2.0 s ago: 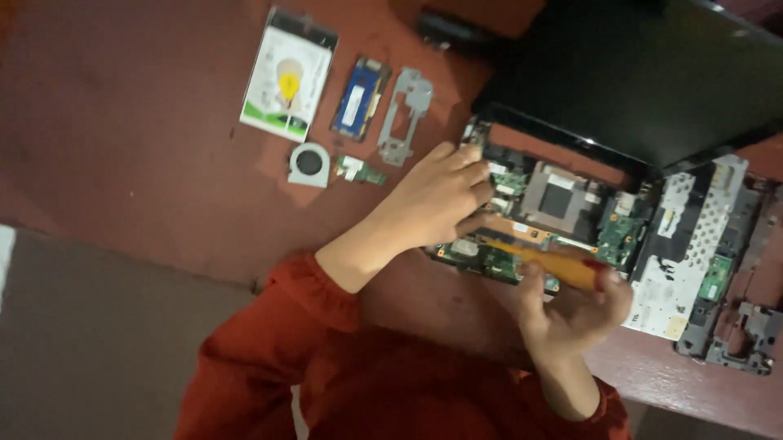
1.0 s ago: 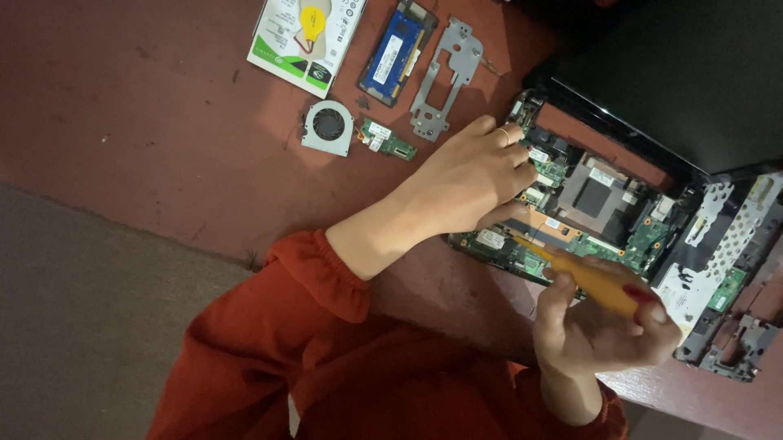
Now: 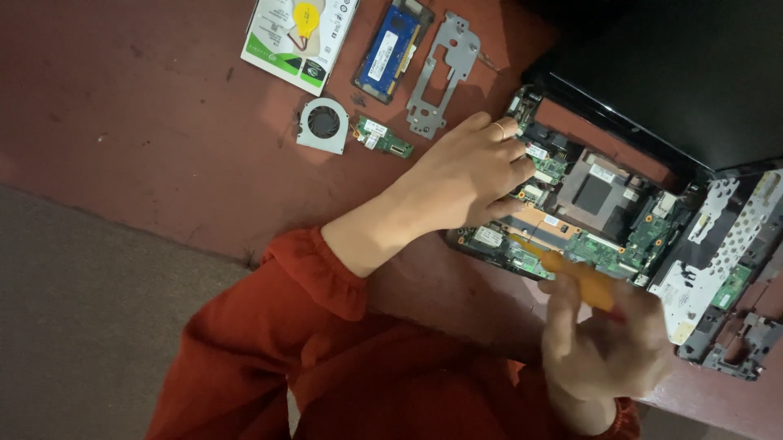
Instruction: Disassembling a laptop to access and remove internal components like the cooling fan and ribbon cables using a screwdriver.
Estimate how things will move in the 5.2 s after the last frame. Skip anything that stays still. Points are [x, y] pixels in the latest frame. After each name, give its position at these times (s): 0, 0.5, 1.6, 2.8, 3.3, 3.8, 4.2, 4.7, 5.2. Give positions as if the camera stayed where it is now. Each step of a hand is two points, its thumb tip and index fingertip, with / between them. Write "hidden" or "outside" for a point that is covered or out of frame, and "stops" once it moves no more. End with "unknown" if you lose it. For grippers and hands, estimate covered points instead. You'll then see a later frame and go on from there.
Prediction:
yellow screwdriver with red cap: [575, 279] [588, 282] [582, 285] [625, 287] [624, 290] [643, 275] [664, 289] [643, 271] [619, 280]
left hand: [516, 204]/[516, 172] [519, 204]/[522, 168] [520, 206]/[521, 169] [556, 266]/[568, 240] [577, 279]/[568, 249] [568, 193]/[572, 207] [550, 267]/[652, 209] [559, 258]/[616, 217] [561, 252]/[564, 256]
right hand: [579, 269]/[626, 273] [610, 280]/[651, 290] [600, 280]/[628, 298] [590, 299]/[604, 287] [590, 297]/[601, 294] [621, 310]/[635, 306] [646, 304]/[651, 289] [641, 288]/[647, 264] [587, 298]/[624, 269]

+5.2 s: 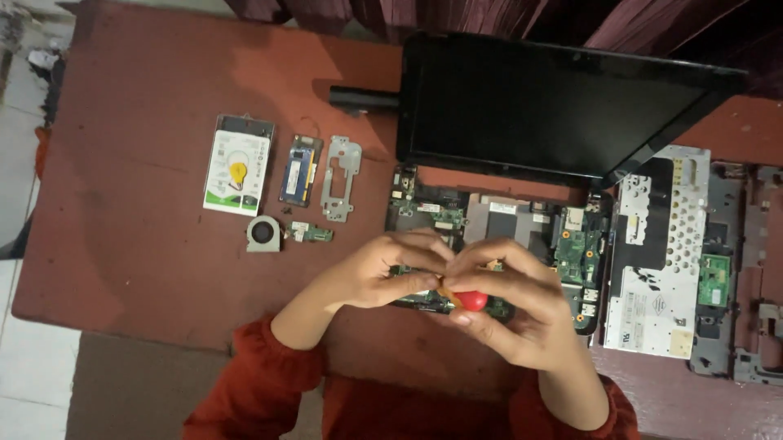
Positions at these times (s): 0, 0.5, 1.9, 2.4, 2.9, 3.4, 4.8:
yellow screwdriver with red cap: [460, 295] [446, 287] [467, 289] [485, 300] [505, 307] [557, 312] [493, 298]
left hand: [437, 289]/[445, 290] [443, 304]/[446, 276] [418, 287]/[425, 271] [414, 285]/[417, 274] [422, 287]/[416, 280] [327, 260]/[322, 260] [253, 277]/[244, 283]
right hand: [450, 318]/[452, 285] [436, 336]/[444, 273] [471, 308]/[492, 294] [490, 323]/[507, 316] [509, 335]/[535, 319] [564, 317]/[607, 307] [481, 303]/[507, 280]

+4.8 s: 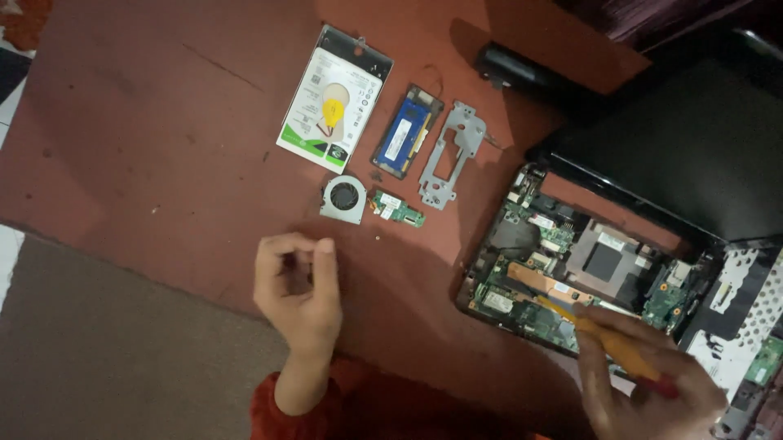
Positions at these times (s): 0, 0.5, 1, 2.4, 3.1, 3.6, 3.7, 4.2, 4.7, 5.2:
yellow screwdriver with red cap: [618, 348] [577, 348] [555, 346] [567, 341] [548, 331] [549, 339] [548, 341] [549, 342] [556, 348] [554, 353]
left hand: [326, 243]/[316, 250] [334, 239]/[324, 246] [341, 242]/[335, 248] [514, 300]/[556, 304] [511, 343]/[526, 312] [518, 346]/[549, 324] [534, 355]/[545, 318] [519, 363]/[555, 336] [533, 358]/[558, 334] [529, 352]/[553, 324]
right hand: [589, 343]/[656, 341] [545, 348]/[605, 355] [526, 335]/[544, 351] [546, 292]/[554, 322] [522, 347]/[556, 299] [538, 413]/[545, 350] [544, 380]/[544, 351] [558, 366]/[549, 340] [550, 381]/[548, 346] [543, 383]/[535, 356]

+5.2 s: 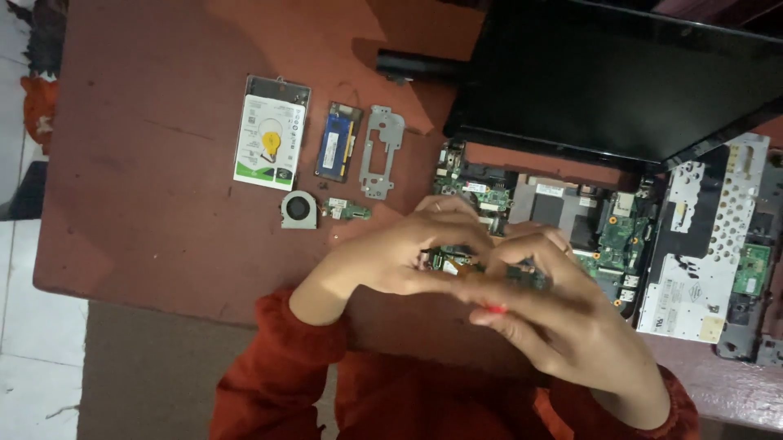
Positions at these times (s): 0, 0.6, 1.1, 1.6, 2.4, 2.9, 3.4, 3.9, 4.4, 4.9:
yellow screwdriver with red cap: [482, 296] [482, 284] [485, 281] [486, 275] [501, 284] [523, 288] [538, 293] [529, 293] [525, 288] [519, 283]
left hand: [468, 302]/[485, 273] [465, 287]/[478, 281] [466, 290]/[481, 265] [462, 284]/[490, 259] [425, 245]/[481, 210] [443, 274]/[455, 254] [443, 275]/[450, 258] [444, 272]/[445, 256] [445, 265]/[426, 245] [444, 264]/[425, 240]
right hand: [480, 325]/[462, 300] [488, 309]/[469, 277] [483, 305]/[469, 267] [468, 319]/[464, 271] [471, 313]/[510, 279] [500, 293]/[535, 282] [520, 296]/[566, 284] [512, 300]/[558, 290] [508, 280]/[538, 285] [502, 276]/[533, 281]

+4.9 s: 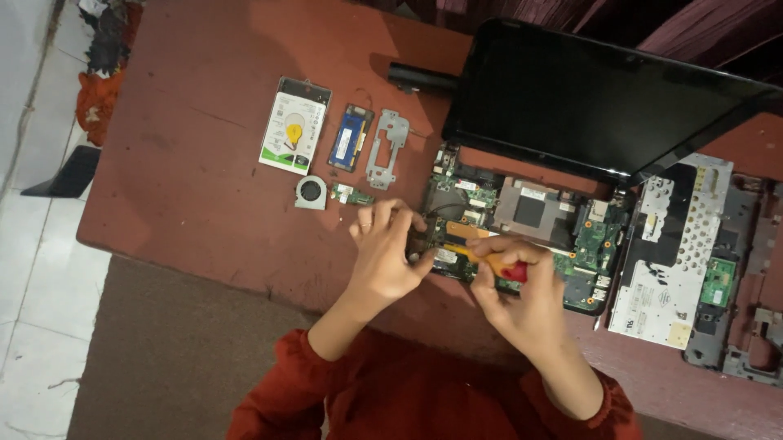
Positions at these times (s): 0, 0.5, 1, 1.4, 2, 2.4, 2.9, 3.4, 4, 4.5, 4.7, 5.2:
yellow screwdriver with red cap: [492, 262] [501, 259] [508, 259] [508, 266] [509, 254] [512, 256] [540, 253] [556, 259] [753, 330] [671, 296] [659, 288] [649, 283]
small wireless card with white label: [445, 255] [445, 255] [445, 255] [445, 255] [445, 255] [445, 255] [445, 255] [445, 255] [445, 255] [445, 255] [445, 255] [459, 277]
left hand: [435, 256]/[419, 232] [435, 257]/[415, 233] [429, 258]/[428, 231] [434, 261]/[435, 228] [436, 252]/[444, 233] [436, 245]/[436, 243] [335, 217]/[336, 207] [339, 223]/[338, 218] [471, 293]/[466, 243] [475, 294]/[481, 259] [475, 291]/[473, 258] [463, 273]/[472, 267]
right hand: [479, 257]/[503, 258] [491, 252]/[516, 255] [499, 268]/[534, 254] [498, 271]/[530, 257] [498, 260]/[532, 249] [500, 261]/[536, 251] [526, 257]/[572, 249] [547, 257]/[602, 254] [745, 322]/outside [664, 282]/[691, 253] [658, 281]/[672, 256] [643, 277]/[654, 256]

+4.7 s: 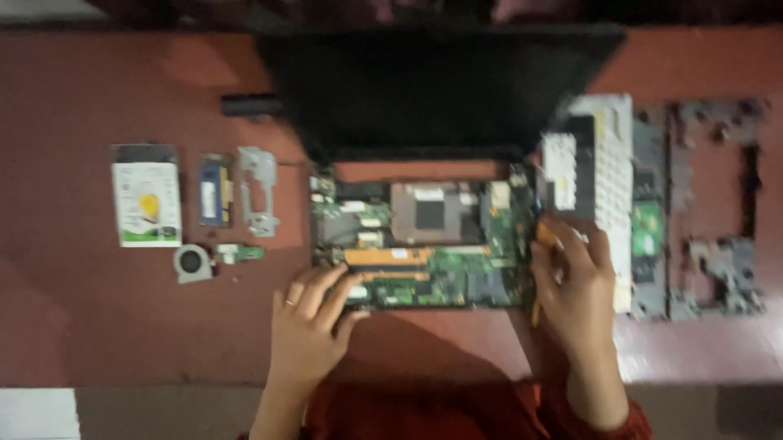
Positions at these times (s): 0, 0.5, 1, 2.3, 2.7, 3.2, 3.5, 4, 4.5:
yellow screwdriver with red cap: [542, 259] [533, 255] [531, 240] [528, 240] [529, 244] [530, 237] [531, 263] [502, 316] [489, 316]
small wireless card with white label: [356, 292] [353, 295] [332, 292] [250, 281] stops
left hand: [366, 307]/[357, 273] [342, 296]/[350, 288] [311, 293]/[317, 283] [259, 328]/[230, 290] [258, 329]/[236, 296] [326, 327]/[313, 289] [376, 305]/[349, 248] [384, 307]/[368, 259] [373, 314]/[362, 273]
right hand: [541, 251]/[546, 223] [528, 249]/[531, 227] [527, 251]/[530, 232] [532, 246]/[527, 230] [533, 243]/[529, 230] [536, 242]/[540, 228] [532, 256]/[548, 233] [495, 343]/[518, 329] [461, 315]/[500, 331]

